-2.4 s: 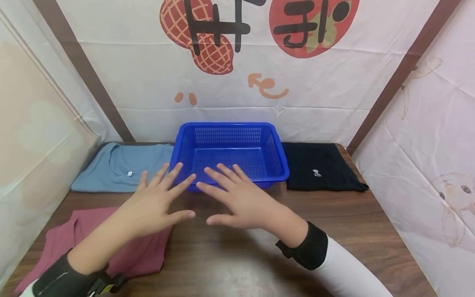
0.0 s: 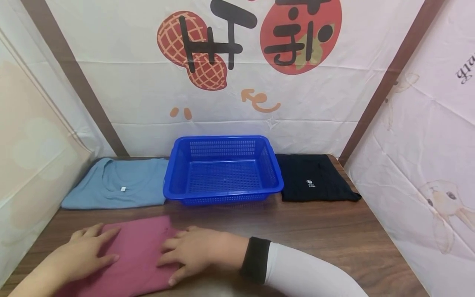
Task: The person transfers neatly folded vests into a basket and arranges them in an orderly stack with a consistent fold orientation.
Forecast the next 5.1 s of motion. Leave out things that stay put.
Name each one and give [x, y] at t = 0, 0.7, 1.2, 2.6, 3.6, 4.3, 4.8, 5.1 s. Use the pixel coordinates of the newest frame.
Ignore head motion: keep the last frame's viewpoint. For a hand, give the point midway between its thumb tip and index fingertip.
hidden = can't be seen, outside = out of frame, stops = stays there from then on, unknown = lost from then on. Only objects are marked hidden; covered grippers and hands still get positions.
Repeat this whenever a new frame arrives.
folded pink vest: [120, 257] [153, 253] [168, 252] [206, 245] [225, 242] stops
left hand: [110, 241] [137, 235] [153, 234] [193, 227] [210, 223] [201, 223] [180, 226] [183, 225]
right hand: [153, 274] [179, 262] [195, 256] [233, 245] [252, 242] [252, 237] [260, 225] [255, 228]

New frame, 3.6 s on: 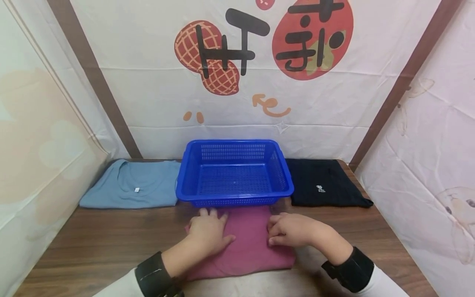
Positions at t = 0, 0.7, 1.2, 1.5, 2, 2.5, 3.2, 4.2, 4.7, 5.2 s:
left hand: [221, 225] [212, 224] [192, 226] [195, 226] [198, 227] stops
right hand: [263, 244] [262, 239] [270, 227] [265, 231] [263, 230] [263, 228] [264, 229] [265, 231] [267, 231] [269, 229]

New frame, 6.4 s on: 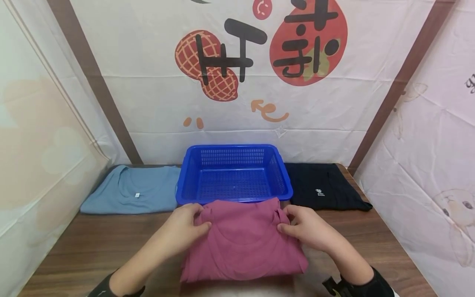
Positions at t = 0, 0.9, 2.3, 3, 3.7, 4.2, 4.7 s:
folded pink vest: [243, 239] [244, 228] [240, 204] [239, 195] [239, 189] [238, 182] [238, 178]
left hand: [198, 220] [196, 209] [194, 185] [194, 177] [195, 171] [195, 166] [196, 163]
right hand: [268, 224] [272, 215] [266, 192] [264, 184] [263, 178] [261, 172] [261, 168]

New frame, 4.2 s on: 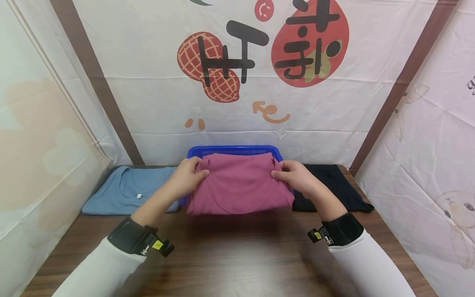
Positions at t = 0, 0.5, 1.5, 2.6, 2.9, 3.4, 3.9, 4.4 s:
folded pink vest: [240, 183] [240, 179] [240, 173] [239, 170] [239, 171] [238, 172] stops
left hand: [197, 167] [198, 164] [199, 158] [198, 155] [198, 155] [199, 155] stops
right hand: [262, 173] [263, 169] [262, 165] [260, 162] [260, 162] [259, 164] stops

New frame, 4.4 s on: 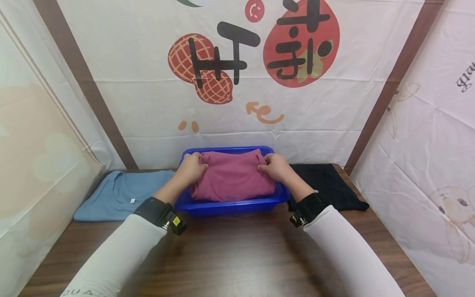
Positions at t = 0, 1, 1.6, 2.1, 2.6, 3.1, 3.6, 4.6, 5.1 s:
folded pink vest: [232, 177] [232, 179] [231, 182] [231, 183] stops
left hand: [195, 160] [195, 164] [196, 165] [194, 168] [193, 169] [194, 169] [195, 169] [197, 173] [195, 174]
right hand: [251, 168] [249, 171] [248, 173] [247, 174] [247, 175] [248, 174] [247, 174] [247, 177] [246, 180]

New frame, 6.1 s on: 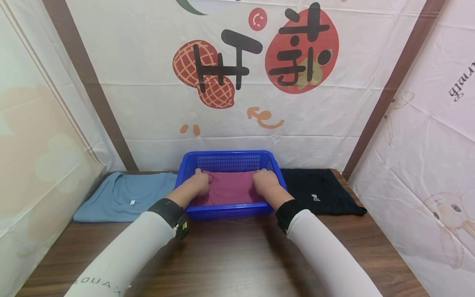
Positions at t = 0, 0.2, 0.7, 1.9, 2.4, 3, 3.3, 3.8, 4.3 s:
left hand: [200, 182] [200, 183] [199, 181] [224, 189] [238, 202] [261, 231] [275, 238] [290, 228] [294, 221]
right hand: [247, 181] [248, 184] [248, 185] [250, 184] [256, 192] [269, 200] [288, 195] [309, 193] [316, 195]

